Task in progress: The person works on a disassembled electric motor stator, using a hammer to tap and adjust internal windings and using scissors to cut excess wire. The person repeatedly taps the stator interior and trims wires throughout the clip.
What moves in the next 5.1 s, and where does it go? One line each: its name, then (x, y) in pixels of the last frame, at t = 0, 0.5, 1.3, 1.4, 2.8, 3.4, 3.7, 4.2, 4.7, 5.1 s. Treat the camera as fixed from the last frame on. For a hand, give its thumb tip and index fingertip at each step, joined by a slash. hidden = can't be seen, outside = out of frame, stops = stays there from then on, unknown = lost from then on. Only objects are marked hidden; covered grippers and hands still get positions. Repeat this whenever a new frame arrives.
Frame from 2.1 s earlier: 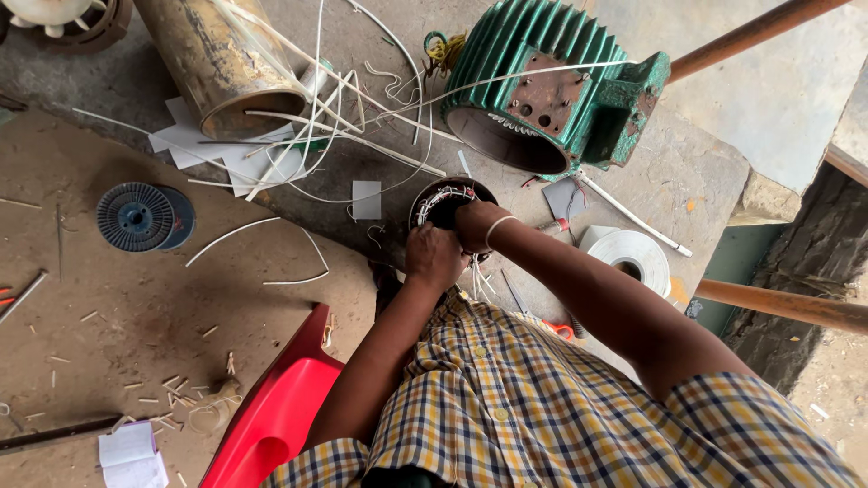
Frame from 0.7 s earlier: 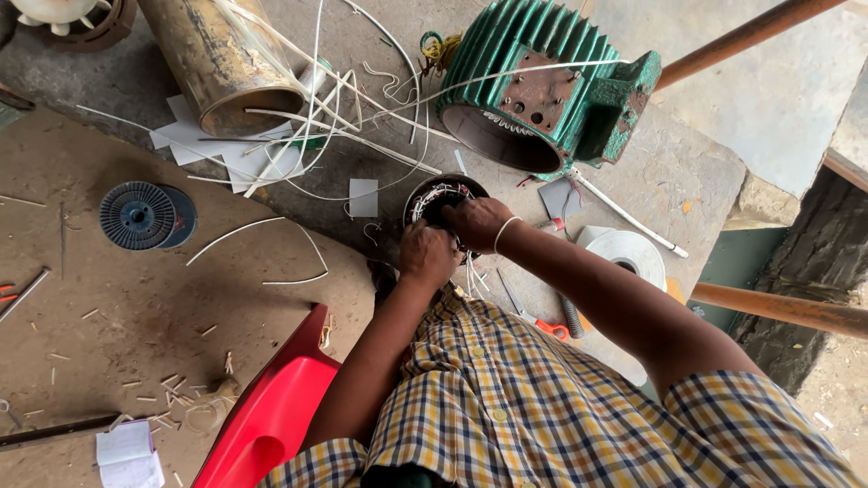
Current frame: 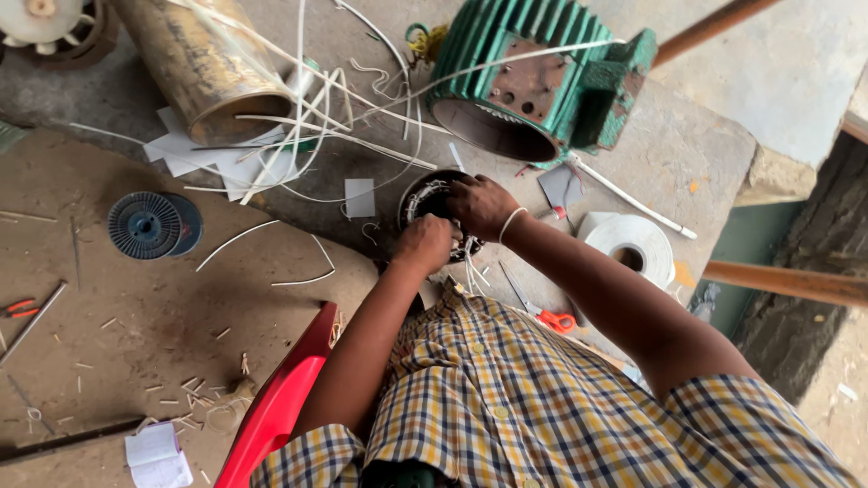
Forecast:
orange-handled scissors: (538, 310) (538, 310) (530, 297) (527, 300) (536, 265) (531, 243) (526, 238) (526, 226) (512, 248) (497, 257)
small wound motor stator with white leads: (438, 207) (438, 212) (436, 195) (431, 196) (437, 194) (446, 195) (447, 193) (450, 189) (448, 191) (446, 196)
left hand: (447, 234)/(443, 237) (444, 229)/(442, 228) (434, 210)/(437, 211) (435, 214)/(432, 215) (440, 217)/(439, 219) (445, 220)/(446, 217) (450, 218)/(449, 218) (453, 213)/(452, 210) (448, 217)/(447, 216) (444, 220)/(444, 221)
right hand: (456, 216)/(451, 208) (533, 218)/(539, 205) (538, 320)/(550, 295) (534, 319)/(547, 296) (568, 266)/(556, 298) (562, 229)/(555, 266) (560, 220)/(551, 254) (555, 202)/(549, 238) (538, 235)/(533, 257) (526, 245)/(522, 270)

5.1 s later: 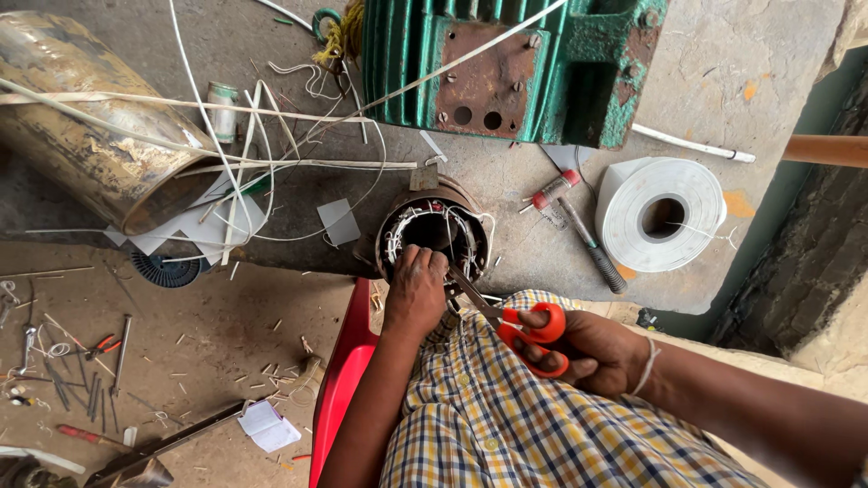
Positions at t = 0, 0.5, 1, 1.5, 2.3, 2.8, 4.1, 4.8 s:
orange-handled scissors: (502, 320) (526, 315) (573, 267) (552, 251) (550, 290) stops
small wound motor stator with white leads: (434, 236) (428, 242) (422, 239) (418, 241) (409, 262) (411, 259) (414, 264) (412, 266)
left hand: (438, 269)/(440, 266) (436, 273)/(431, 268) (442, 260)/(437, 255) (427, 258)/(428, 247) (440, 292)/(436, 286) (438, 297)/(437, 291) (450, 290)/(432, 290) (449, 292)/(433, 297)
right hand: (531, 309)/(532, 341) (572, 302)/(544, 334) (585, 299)/(596, 278) (574, 281)/(580, 269) (438, 277)/(437, 270) (455, 297)/(456, 293) (418, 277)/(416, 274) (249, 203)/(287, 182)

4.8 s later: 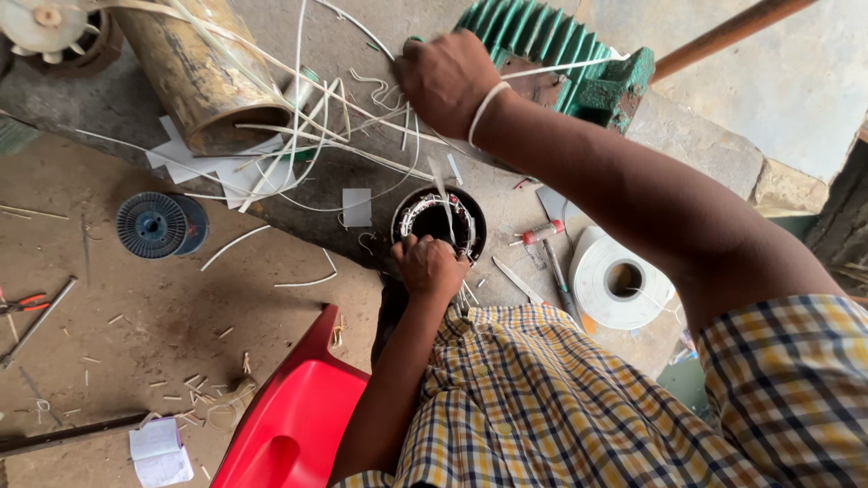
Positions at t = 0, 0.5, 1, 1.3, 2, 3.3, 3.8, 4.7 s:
small wound motor stator with white leads: (438, 225) (436, 223) (438, 224) (443, 222) (444, 224) (448, 181) (448, 184) (470, 200)
left hand: (463, 257)/(446, 261) (460, 252)/(449, 256) (468, 256)/(450, 260) (458, 284)/(466, 268) (448, 281)/(450, 264) (455, 244)/(438, 223) (450, 229)/(439, 229) (343, 246)/(337, 234)
right hand: (394, 68)/(419, 74) (448, 234)/(452, 235) (448, 232)/(451, 230) (450, 234)/(449, 230) (451, 231)/(452, 230) (451, 200)/(448, 198) (450, 201)/(447, 198) (546, 269)/(554, 272)

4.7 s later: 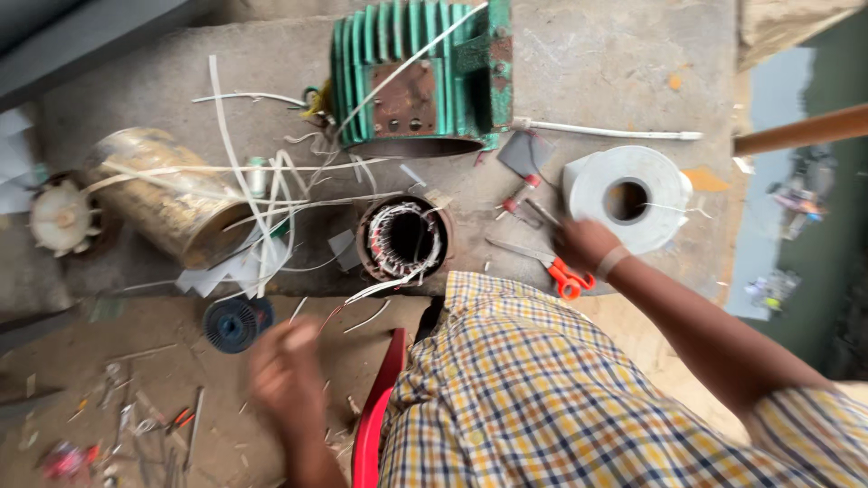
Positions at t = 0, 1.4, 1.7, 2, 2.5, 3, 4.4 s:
orange-handled scissors: (551, 264) (432, 364) (423, 348) (421, 345) (412, 341) (414, 337) (426, 345)
small wound motor stator with white leads: (404, 239) (422, 228) (423, 226) (424, 225) (423, 225) (422, 221) (427, 219)
left hand: (301, 332)/(298, 322) (427, 246)/(428, 246) (427, 255)/(432, 251) (429, 249)/(431, 248) (428, 252)/(432, 250) (427, 248)/(428, 244) (436, 227)/(434, 231)
right hand: (557, 242)/(569, 241) (461, 391)/(448, 382) (454, 376)/(427, 382) (455, 372)/(426, 378) (445, 365)/(415, 373) (445, 362)/(414, 365) (448, 376)/(422, 376)

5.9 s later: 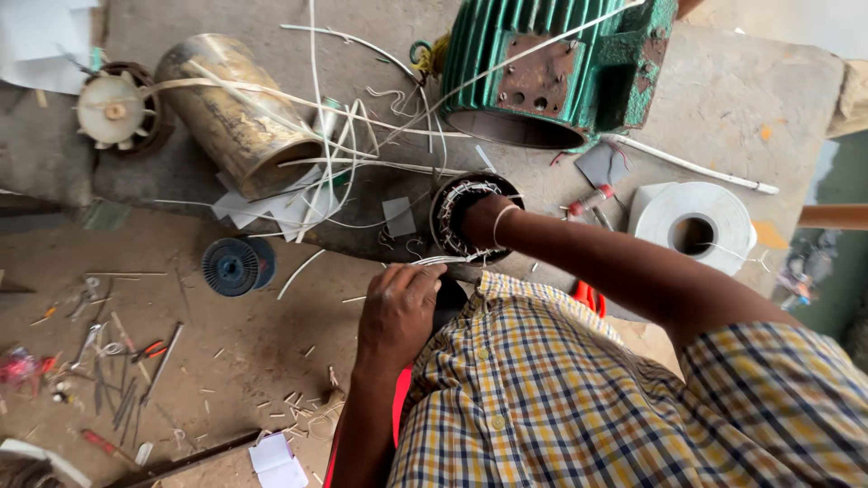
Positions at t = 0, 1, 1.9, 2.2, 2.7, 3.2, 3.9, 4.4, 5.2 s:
small wound motor stator with white leads: (475, 217) (469, 214) (466, 202) (466, 211) stops
left hand: (435, 284)/(438, 267) (468, 253)/(472, 252) (474, 243)/(471, 243) (484, 273)/(480, 275) (481, 263)/(482, 270) (479, 271)/(477, 276) (484, 270)/(480, 271) stops
right hand: (474, 232)/(479, 235) (472, 235)/(471, 216) (478, 216)/(475, 207) (469, 218)/(468, 211) (467, 227)/(473, 213) (467, 227)/(470, 215) (465, 230)/(465, 213) (465, 231)/(467, 217) (484, 253)/(479, 257)

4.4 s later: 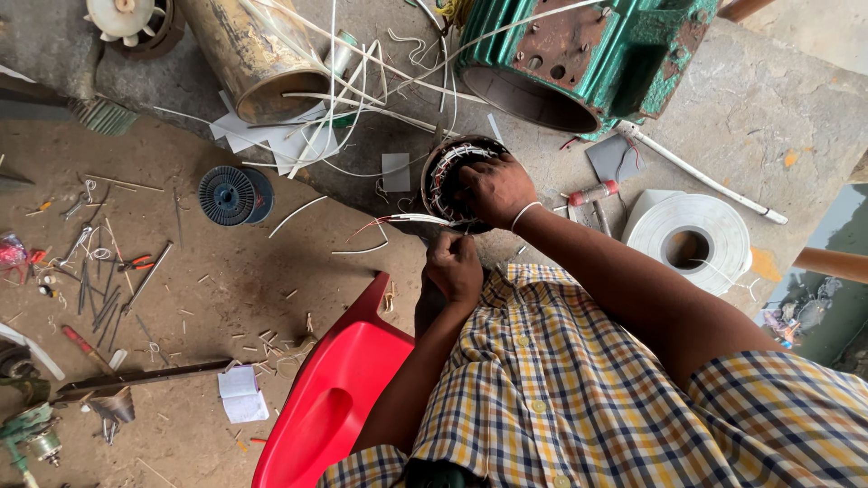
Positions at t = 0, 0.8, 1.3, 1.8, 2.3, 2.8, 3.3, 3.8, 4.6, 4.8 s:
left hand: (465, 235)/(465, 243) (463, 239)/(462, 239) (454, 223)/(456, 210) (441, 220)/(443, 207) (455, 236)/(453, 232) (452, 224)/(447, 217) (453, 227)/(454, 218) (462, 228)/(455, 214) (450, 206)/(455, 201) (453, 203)/(453, 201)
right hand: (459, 196)/(465, 182) (474, 224)/(467, 227) (464, 227)/(459, 216) (469, 223)/(460, 215) (468, 215)/(468, 210) (465, 229)/(462, 216) (466, 214)/(461, 206) (473, 216)/(471, 210) (473, 207)/(474, 206) (471, 197)/(476, 198)

